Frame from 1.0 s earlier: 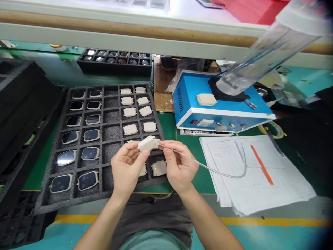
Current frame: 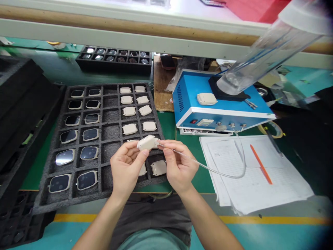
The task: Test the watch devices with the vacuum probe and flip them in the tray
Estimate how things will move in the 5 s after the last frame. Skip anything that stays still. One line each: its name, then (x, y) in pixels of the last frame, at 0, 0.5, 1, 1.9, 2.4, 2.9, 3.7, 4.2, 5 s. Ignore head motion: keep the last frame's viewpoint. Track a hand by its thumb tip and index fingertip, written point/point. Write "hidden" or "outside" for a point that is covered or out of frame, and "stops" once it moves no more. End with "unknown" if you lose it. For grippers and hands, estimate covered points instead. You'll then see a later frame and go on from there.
vacuum probe with clear tube: (209, 169) (209, 169) (207, 167) (207, 167) (208, 167) (208, 168) (207, 167) (208, 166) (209, 178)
smartwatch with beige back: (148, 143) (148, 143) (146, 142) (146, 142) (146, 141) (147, 142) (146, 142) (147, 141) (109, 178)
smartwatch with beige back: (87, 180) (87, 180) (87, 180) (87, 180) (87, 180) (87, 180) (87, 180) (87, 180) (82, 188)
left hand: (149, 149)/(142, 144) (150, 150)/(142, 144) (149, 149)/(140, 141) (149, 148)/(140, 141) (148, 148)/(140, 141) (149, 149)/(141, 142) (149, 148)/(140, 142) (149, 148)/(140, 142) (96, 191)/(96, 174)
right hand: (166, 150)/(163, 147) (165, 150)/(162, 148) (165, 147)/(160, 145) (164, 147)/(159, 146) (163, 147)/(159, 145) (162, 148)/(159, 146) (163, 147)/(158, 145) (163, 147)/(158, 145) (165, 156)/(164, 154)

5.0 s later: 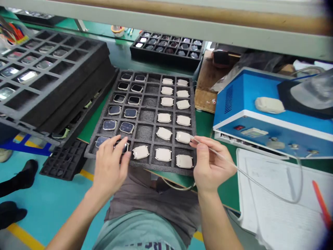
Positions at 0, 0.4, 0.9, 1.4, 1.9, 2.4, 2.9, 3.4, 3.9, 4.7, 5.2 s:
vacuum probe with clear tube: (250, 178) (257, 176) (253, 174) (248, 169) (247, 168) (248, 167) (252, 167) stops
smartwatch with beige back: (122, 147) (125, 134) (188, 132) (186, 131) (186, 131) (185, 130) (186, 129) (186, 129) (185, 130) stops
left hand: (128, 153)/(130, 141) (128, 139)/(131, 133) (188, 139)/(186, 130) (186, 140)/(186, 130) (184, 140)/(186, 129) (184, 138)/(185, 127) (186, 137)/(184, 126) (187, 137)/(184, 126) (186, 137)/(184, 126) (184, 137)/(183, 127) (183, 137)/(182, 127)
right hand: (200, 144)/(199, 143) (203, 144)/(201, 142) (198, 141)/(196, 137) (196, 141)/(195, 135) (196, 140)/(194, 135) (196, 138)/(194, 135) (198, 135)/(195, 132) stops

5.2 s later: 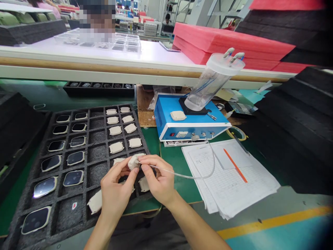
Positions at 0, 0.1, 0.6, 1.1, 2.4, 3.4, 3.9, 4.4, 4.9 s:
vacuum probe with clear tube: (185, 176) (184, 177) (191, 181) (192, 172) (185, 179) stops
smartwatch with beige back: (134, 162) (134, 163) (99, 176) (97, 172) stops
smartwatch with beige back: (73, 178) (73, 178) (72, 182) (71, 185) (128, 165) stops
left hand: (136, 169)/(133, 158) (137, 168)/(134, 158) (93, 177)/(104, 169) (71, 190)/(77, 178) (132, 169)/(125, 163) stops
right hand: (143, 165)/(138, 165) (143, 165)/(138, 165) (148, 169)/(145, 168) (148, 170)/(147, 168) (148, 168)/(143, 167) (148, 168)/(144, 166) (146, 166)/(141, 164) stops

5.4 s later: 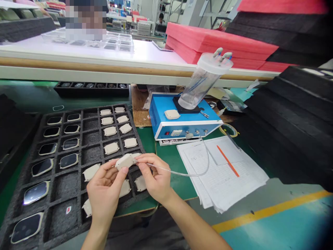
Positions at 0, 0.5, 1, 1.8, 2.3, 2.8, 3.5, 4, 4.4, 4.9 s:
vacuum probe with clear tube: (181, 174) (180, 173) (180, 173) (184, 180) (183, 182) (186, 178) (180, 177) (180, 177) (179, 175) (181, 174)
smartwatch with beige back: (126, 162) (126, 161) (126, 162) (129, 162) (89, 156) stops
smartwatch with beige back: (69, 160) (69, 160) (69, 160) (69, 160) (67, 167) (112, 167) (131, 163) stops
left hand: (127, 167)/(119, 160) (128, 166)/(119, 160) (127, 167)/(119, 161) (122, 168)/(118, 157) (69, 169)/(74, 158) (113, 170)/(109, 160) (136, 170)/(133, 162) (136, 170)/(133, 162) (136, 169)/(132, 160) (135, 168)/(131, 160)
right hand: (141, 163)/(136, 164) (141, 163)/(136, 164) (141, 163)/(136, 164) (145, 166)/(141, 167) (143, 170)/(140, 170) (145, 168)/(140, 168) (144, 167)/(138, 165) (143, 166)/(138, 165) (142, 164)/(137, 164) (142, 164)/(136, 164)

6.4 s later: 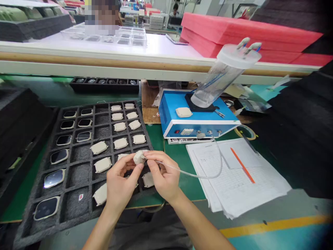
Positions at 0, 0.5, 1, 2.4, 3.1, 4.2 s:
vacuum probe with clear tube: (190, 174) (192, 174) (194, 181) (195, 177) (192, 175) (192, 173)
smartwatch with beige back: (139, 157) (141, 156) (105, 131) (103, 133) stops
smartwatch with beige back: (84, 136) (84, 136) hidden (142, 158) (142, 158) (140, 158)
left hand: (143, 164)/(140, 156) (144, 163)/(140, 155) (101, 131)/(110, 128) (145, 165)/(140, 159) (145, 166)/(141, 159) (143, 164)/(139, 157)

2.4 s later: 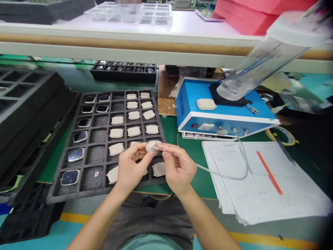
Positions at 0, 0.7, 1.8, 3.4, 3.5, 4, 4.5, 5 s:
vacuum probe with clear tube: (210, 172) (207, 169) (207, 167) (207, 167) (206, 169) (198, 159) (202, 161) (204, 167)
smartwatch with beige back: (153, 147) (152, 145) (154, 143) (155, 143) (153, 144) (152, 140) (156, 139) (151, 143)
left hand: (156, 153)/(152, 147) (156, 154)/(152, 147) (154, 152)/(150, 144) (155, 151)/(152, 145) (154, 152)/(152, 145) (149, 148)/(144, 137) (149, 147)/(143, 141) (152, 152)/(149, 145)
right hand: (165, 153)/(161, 150) (164, 151)/(160, 149) (163, 149)/(158, 147) (163, 148)/(158, 148) (163, 150)/(158, 150) (158, 140)/(156, 143) (161, 143)/(157, 145) (160, 148)/(155, 149)

